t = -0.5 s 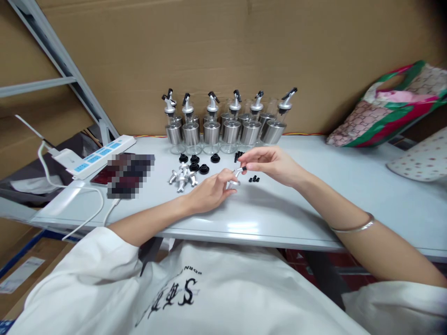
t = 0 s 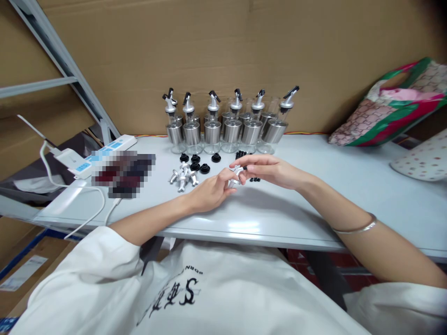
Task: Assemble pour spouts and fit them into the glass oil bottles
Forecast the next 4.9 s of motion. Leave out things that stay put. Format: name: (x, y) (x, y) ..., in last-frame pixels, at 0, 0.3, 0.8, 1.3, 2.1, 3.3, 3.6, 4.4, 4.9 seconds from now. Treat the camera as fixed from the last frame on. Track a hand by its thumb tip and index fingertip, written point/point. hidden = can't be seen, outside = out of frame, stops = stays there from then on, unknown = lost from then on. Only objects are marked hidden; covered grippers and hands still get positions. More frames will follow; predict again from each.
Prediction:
silver pour spout body: (236, 175) (237, 177) (237, 178) (239, 178) (244, 180) (239, 177) (234, 175) (244, 151) (243, 152)
small black spout tip cap: (245, 168) (246, 170) (246, 171) (248, 172) (253, 175) hidden hidden hidden hidden
left hand: (235, 191)/(237, 181) (236, 192)/(238, 183) (236, 192)/(238, 185) (236, 192)/(237, 185) (241, 196)/(242, 184) (235, 187)/(238, 174) (231, 182)/(234, 166) (203, 164)/(207, 166) (205, 167)/(207, 168)
right hand: (246, 170)/(232, 168) (247, 171)/(236, 170) (247, 172)/(237, 171) (248, 172)/(237, 172) (242, 167)/(242, 175) (243, 171)/(237, 173) (241, 176)/(237, 172) (250, 149)/(248, 148) (249, 151)/(247, 149)

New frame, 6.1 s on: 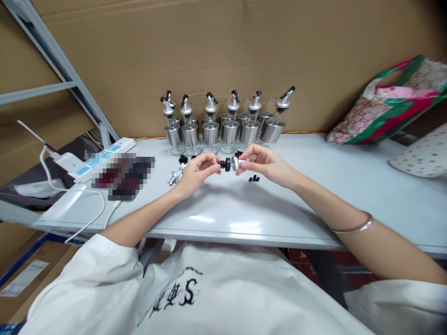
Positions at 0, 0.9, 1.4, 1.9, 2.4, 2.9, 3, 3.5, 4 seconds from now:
silver pour spout body: (236, 164) (238, 170) (238, 173) (237, 173) (236, 171) (235, 171) (235, 171) (234, 171) (231, 171)
black ribbed stopper: (226, 165) (231, 170) (231, 173) (231, 173) (230, 171) (229, 171) stops
left hand: (223, 166)/(214, 169) (228, 175)/(224, 169) (229, 176)/(224, 171) (230, 178)/(221, 175) (229, 176)/(221, 174) (227, 173)/(223, 170) (226, 173)/(223, 169) (231, 183)/(226, 169) (232, 181)/(220, 171)
right hand: (241, 164)/(243, 161) (240, 173)/(248, 168) (238, 178)/(247, 172) (239, 172)/(246, 170) (238, 173)/(246, 170) (237, 173)/(244, 169) (237, 173)/(244, 169) (239, 172)/(239, 170) (231, 180)/(228, 170)

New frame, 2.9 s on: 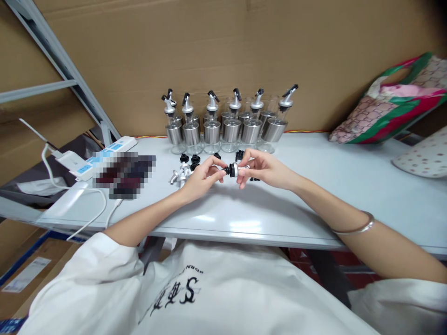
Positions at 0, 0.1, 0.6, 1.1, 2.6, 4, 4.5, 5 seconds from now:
black ribbed stopper: (230, 170) (231, 170) (227, 170) (227, 171) (229, 175) (232, 180) (231, 184) (232, 185)
left hand: (228, 172)/(225, 169) (228, 172)/(225, 168) (232, 182)/(227, 168) (233, 181)/(222, 170) (232, 178)/(227, 172) (229, 190)/(225, 179) (228, 193)/(225, 181) (228, 193)/(224, 183)
right hand: (239, 172)/(246, 169) (239, 172)/(246, 168) (241, 171)/(240, 169) (233, 180)/(230, 169) (233, 177)/(231, 174) (236, 188)/(234, 179) (236, 190)/(238, 184) (240, 190)/(240, 186)

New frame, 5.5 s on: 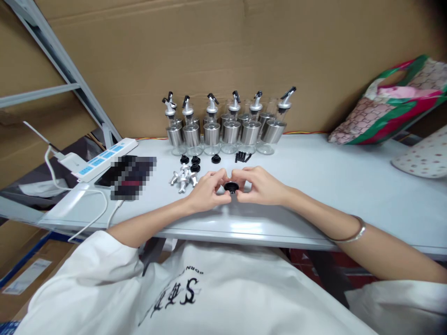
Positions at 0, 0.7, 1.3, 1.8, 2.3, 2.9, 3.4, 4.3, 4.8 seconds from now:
black ribbed stopper: (232, 187) (231, 171) (234, 167) (235, 170) (237, 170) (236, 174) (237, 173) (228, 176) (231, 173)
left hand: (226, 195)/(220, 187) (230, 179)/(220, 169) (225, 171)/(224, 165) (226, 174)/(229, 167) (228, 174)/(227, 171) (231, 172)/(227, 179) (229, 174)/(226, 178) (234, 179)/(233, 179) (233, 180)/(225, 165)
right hand: (240, 192)/(240, 190) (236, 178)/(240, 171) (241, 172)/(243, 169) (241, 175)/(243, 170) (237, 177)/(236, 169) (236, 177)/(233, 178) (237, 177)/(236, 176) (230, 182)/(235, 181) (233, 179)/(235, 177)

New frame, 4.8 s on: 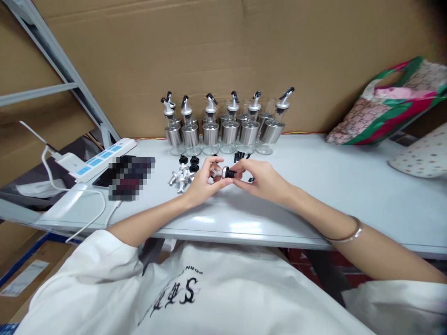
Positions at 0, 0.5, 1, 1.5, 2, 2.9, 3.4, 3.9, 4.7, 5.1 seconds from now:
silver pour spout body: (223, 172) (228, 174) (229, 176) (235, 176) (226, 173) (223, 173) (222, 180) stops
black ribbed stopper: (230, 173) (234, 176) (233, 180) (231, 183) (225, 180) hidden hidden (221, 188) stops
black spout lever: hidden (247, 156) (247, 156) (247, 157) (248, 157) (256, 165) (238, 159) (229, 168) (227, 172) (226, 172)
small black spout tip cap: hidden (227, 169) (232, 168) (238, 168) (222, 164) (223, 170) (223, 169) hidden hidden hidden
left hand: (232, 180)/(224, 165) (227, 173)/(227, 172) (231, 182)/(222, 182) (235, 192)/(240, 181) (233, 185)/(235, 176) (226, 176)/(226, 172) (227, 174)/(223, 174) (231, 174)/(225, 176) (229, 173)/(220, 170) (227, 171)/(217, 171)
right hand: (232, 179)/(234, 177) (232, 180)/(234, 184) (231, 177)/(233, 178) (238, 167)/(235, 171) (252, 162)/(245, 164) (261, 166)/(263, 168) (240, 160)/(251, 161) (232, 172)/(243, 173) (230, 180)/(235, 182) (226, 187)/(234, 182)

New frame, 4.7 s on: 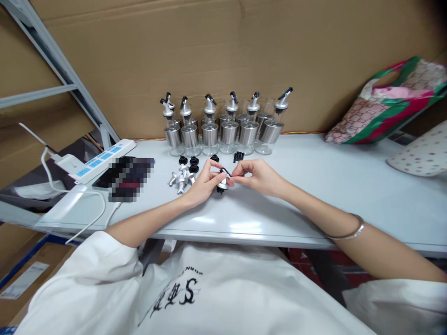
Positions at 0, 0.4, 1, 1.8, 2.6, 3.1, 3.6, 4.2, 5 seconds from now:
silver pour spout body: (222, 181) (221, 181) (221, 180) (225, 173) (228, 169) (229, 169) (228, 167) (232, 171) (230, 167)
black ribbed stopper: (221, 190) (218, 189) (220, 188) (225, 182) (229, 174) (230, 176) (229, 173) (232, 178) (230, 173)
black spout lever: (226, 172) (225, 173) (225, 174) (226, 166) hidden hidden hidden hidden (229, 160)
left hand: (229, 174)/(220, 170) (227, 172)/(217, 171) (227, 172)/(216, 172) (225, 169)/(226, 162) (228, 173)/(237, 168) (228, 174)/(233, 171) (229, 177)/(225, 169) (229, 177)/(227, 176) (229, 179)/(228, 170)
right hand: (229, 180)/(235, 183) (226, 187)/(234, 182) (224, 190)/(231, 186) (231, 181)/(233, 178) (235, 172)/(232, 172) (237, 175)/(236, 179) (237, 175)/(233, 175) (237, 182)/(230, 175) (233, 176)/(229, 170)

